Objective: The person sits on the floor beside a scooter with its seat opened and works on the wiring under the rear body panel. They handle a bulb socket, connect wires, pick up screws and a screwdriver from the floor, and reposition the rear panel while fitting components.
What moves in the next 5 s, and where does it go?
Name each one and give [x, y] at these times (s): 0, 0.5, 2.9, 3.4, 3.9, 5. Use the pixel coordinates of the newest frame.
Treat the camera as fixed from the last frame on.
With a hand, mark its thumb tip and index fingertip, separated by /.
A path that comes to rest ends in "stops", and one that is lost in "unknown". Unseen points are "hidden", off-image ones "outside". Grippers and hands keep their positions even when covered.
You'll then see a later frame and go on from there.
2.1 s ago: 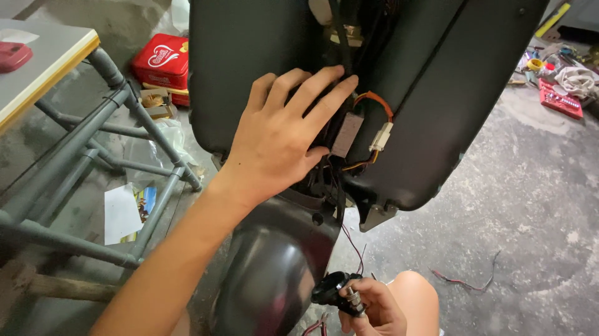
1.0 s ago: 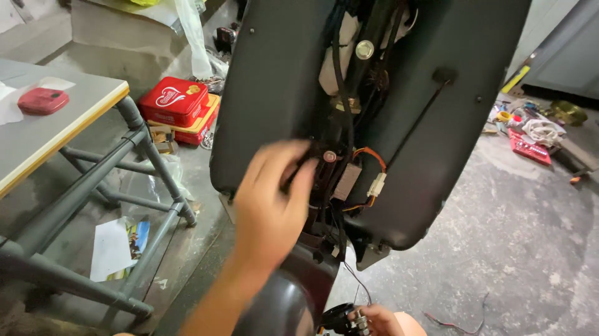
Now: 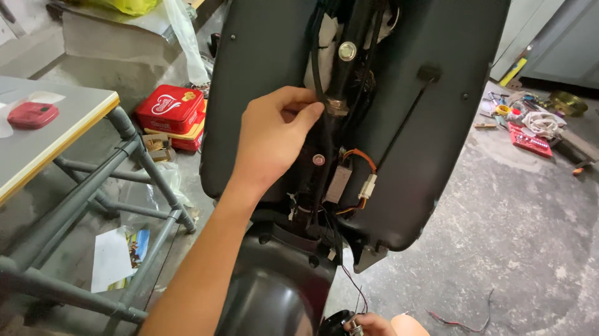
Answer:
round black horn with wires: [336, 325] [332, 321] [363, 317] [365, 313] [353, 323] [352, 329]
stack of silver nuts: [356, 330] [354, 327] [396, 329] [399, 324] [386, 334] outside
glossy dark scooter fender: [273, 294] [273, 294] hidden hidden [260, 301] [255, 301]
thick black cable: [326, 110] [331, 119] [314, 141] stops
left hand: [319, 107]/[314, 102] [324, 182]/[320, 175] unknown
right hand: [373, 333]/[359, 320] [369, 331]/[358, 316] [394, 335]/[401, 316] [399, 334]/[403, 307] outside/[391, 316] outside/[383, 325]

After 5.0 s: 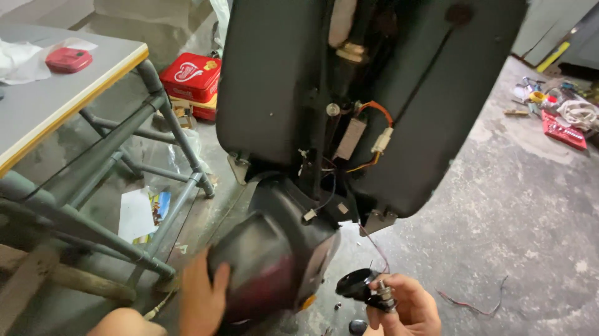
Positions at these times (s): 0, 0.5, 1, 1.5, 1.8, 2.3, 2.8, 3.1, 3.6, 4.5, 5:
round black horn with wires: [357, 284] [358, 263] [352, 267] [316, 283] [298, 287] [304, 272] [291, 263] [288, 247] [261, 102] [253, 188] [285, 224]
stack of silver nuts: [385, 293] [380, 269] [371, 277] [315, 297] [287, 307] [300, 270] [304, 252] [275, 227] [252, 72] [243, 175] [282, 237]
glossy dark scooter fender: [267, 254] [282, 257] [297, 260] [293, 253] stops
right hand: [385, 308]/[386, 282] [378, 280]/[387, 260] [369, 288]/[381, 269] [325, 316]/[330, 286] [316, 311]/[301, 288] [302, 296]/[306, 267] [314, 281]/[313, 244] [365, 232]/[369, 203] [331, 117]/[327, 93] [331, 167]/[326, 120] [320, 224]/[323, 207]

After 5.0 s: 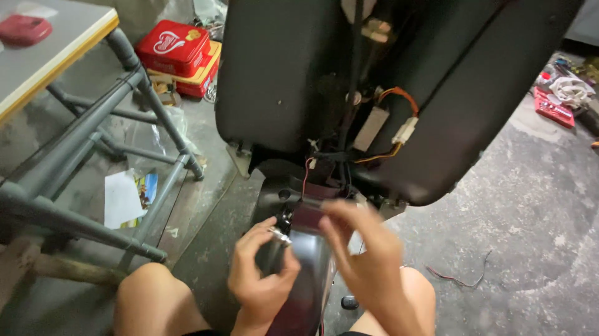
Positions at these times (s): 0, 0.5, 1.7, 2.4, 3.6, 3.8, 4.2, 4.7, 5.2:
round black horn with wires: [284, 222] [296, 224] [295, 220] [294, 224] [287, 220] [281, 227] [278, 216] [295, 206] [295, 206]
stack of silver nuts: [280, 236] [302, 235] [310, 239] [306, 244] [214, 257] [206, 258] [190, 257] [188, 264] outside
left hand: [283, 241]/[264, 228] [297, 248]/[286, 230] [309, 247]/[305, 229] [305, 249]/[302, 234] [218, 262]/[215, 246] [211, 264]/[207, 247] [194, 264]/[191, 249] [188, 272]/[187, 257] outside
right hand: [323, 224]/[327, 206] [311, 252]/[312, 228] [323, 247]/[317, 221] [315, 251]/[313, 226] [301, 246]/[296, 229] [280, 257]/[276, 242] [266, 249]/[267, 232] [326, 267]/[331, 250] [401, 318]/[398, 316]

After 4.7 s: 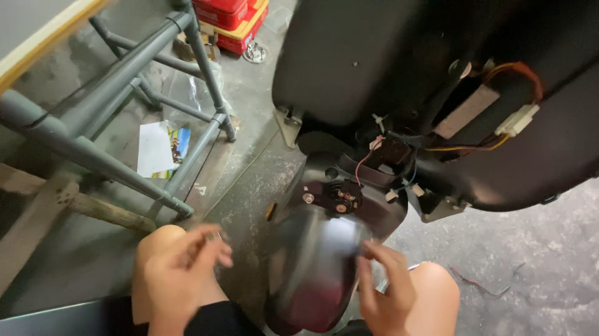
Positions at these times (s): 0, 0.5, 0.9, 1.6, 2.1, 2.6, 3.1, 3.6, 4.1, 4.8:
stack of silver nuts: [219, 237] outside hidden hidden hidden [359, 262] stops
clear zip tie bag with orange label: hidden [423, 306] [423, 306] [423, 306] [423, 306] [423, 306] [423, 306] [415, 303] [436, 305] [437, 311]
left hand: [218, 245]/[218, 230] outside [378, 290]/[374, 294] [358, 261]/[356, 261] [362, 260]/[364, 255] outside outside/[298, 333] [367, 314]/[368, 303] [386, 282]/[389, 283] [392, 299]/[392, 295]
right hand: [362, 260]/[371, 244] [437, 325]/[433, 322] outside outside outside/[407, 335] [394, 324]/[394, 312] [364, 289]/[374, 265] [419, 308]/[437, 292] [405, 305]/[421, 290] [403, 311]/[416, 297]

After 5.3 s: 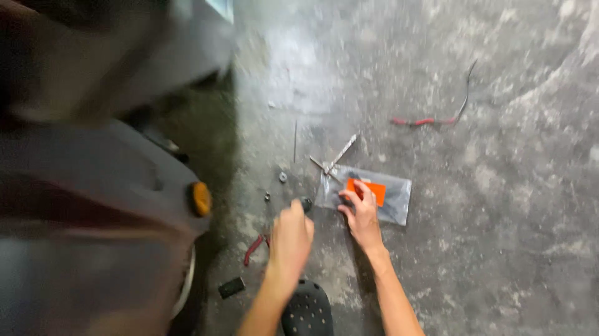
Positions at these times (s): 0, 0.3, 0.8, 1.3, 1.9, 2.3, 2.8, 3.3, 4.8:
clear zip tie bag with orange label: [365, 194] [336, 204] outside outside outside outside outside hidden hidden
black zip tie: [277, 209] [229, 219] [94, 250] [120, 287] [78, 299] [167, 272] [186, 261] [134, 270] outside
left hand: [303, 217]/[298, 214] [275, 285]/[269, 278] [110, 291]/[115, 286] [167, 315]/[164, 307] outside outside outside outside outside
right hand: [340, 205]/[345, 191] [356, 196]/[359, 177] [159, 296]/[116, 253] [63, 312]/[72, 278] [79, 326]/[92, 311] [172, 294]/[174, 282] [188, 282]/[190, 271] [129, 267]/[137, 218] unknown

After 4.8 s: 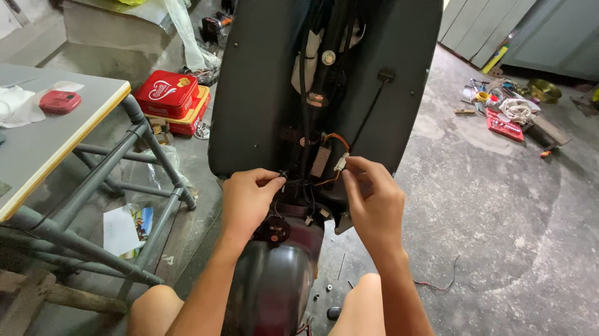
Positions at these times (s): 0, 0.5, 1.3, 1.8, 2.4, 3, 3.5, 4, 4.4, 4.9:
black zip tie: [314, 177] [315, 154] [315, 142] [313, 142] [314, 145] [316, 139] stops
left hand: [281, 176]/[277, 174] [299, 167]/[293, 163] [310, 153]/[304, 149] [309, 150]/[305, 148] [308, 161]/[311, 152] [312, 145]/[313, 147] [315, 143]/[315, 144] [318, 140]/[316, 145] [315, 139]/[312, 143] [294, 150]/[290, 148]
right hand: [346, 171]/[350, 159] [332, 148]/[333, 132] [320, 128]/[324, 122] [324, 138]/[327, 135] [322, 137]/[319, 130] [322, 137]/[321, 125] [323, 138]/[322, 125] [322, 138]/[322, 125] [322, 139]/[322, 127] [328, 137]/[327, 131]

